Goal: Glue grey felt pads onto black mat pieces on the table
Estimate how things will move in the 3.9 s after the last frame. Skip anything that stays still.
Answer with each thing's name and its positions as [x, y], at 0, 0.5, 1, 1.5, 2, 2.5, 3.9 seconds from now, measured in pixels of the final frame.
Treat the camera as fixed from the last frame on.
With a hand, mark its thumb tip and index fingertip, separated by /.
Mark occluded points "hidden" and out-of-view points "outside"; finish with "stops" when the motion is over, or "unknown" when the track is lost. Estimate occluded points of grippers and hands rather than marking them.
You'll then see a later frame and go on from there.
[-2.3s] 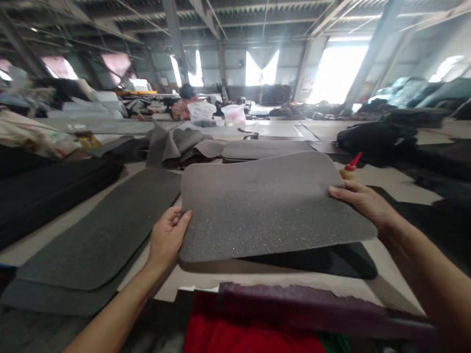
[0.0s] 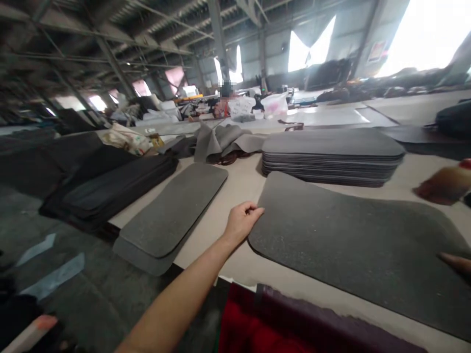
grey felt pad: [353, 245] [345, 244] [347, 247] [343, 245] stops
left hand: [262, 210]/[260, 215] [262, 215]/[257, 220] [262, 206]/[261, 200] [303, 212]/[299, 197] [298, 206]/[291, 197] [271, 271]/[280, 235] [264, 94]/[262, 105]

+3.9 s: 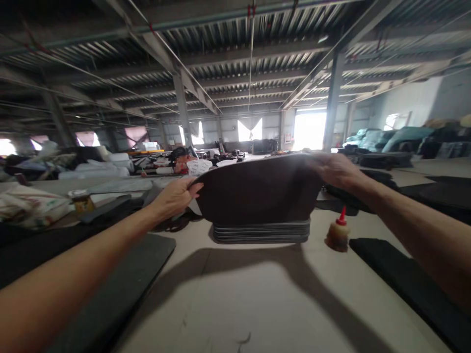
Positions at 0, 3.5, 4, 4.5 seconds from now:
right hand: [306, 162]/[304, 165] outside outside/[297, 348] outside/[333, 341]

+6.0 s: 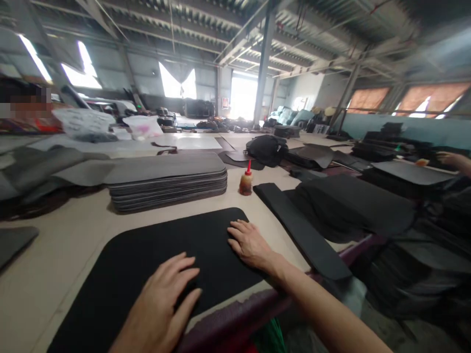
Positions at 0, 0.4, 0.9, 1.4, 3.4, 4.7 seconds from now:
glue bottle with red nozzle: [246, 182] [246, 182] [233, 194] [213, 212] [99, 304] [209, 203]
left hand: [192, 289]/[197, 273] [219, 289]/[223, 280] [228, 294]/[223, 283] [224, 290]/[220, 283] unknown
right hand: [231, 242]/[227, 232] [251, 197]/[256, 189] unknown

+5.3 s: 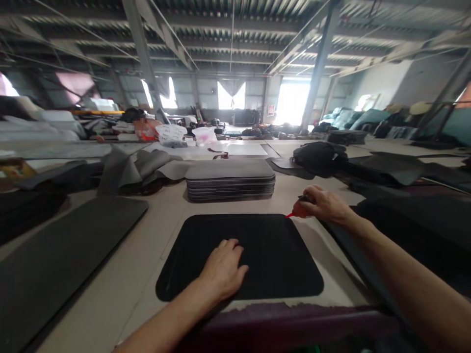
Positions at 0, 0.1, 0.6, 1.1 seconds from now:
glue bottle with red nozzle: [302, 207] [303, 206] [323, 231] hidden
left hand: [248, 265]/[243, 250] [245, 264]/[236, 247] [245, 264]/[229, 242] [228, 251]/[223, 235]
right hand: [302, 202]/[305, 198] [302, 202]/[304, 198] [322, 226]/[322, 220] unknown

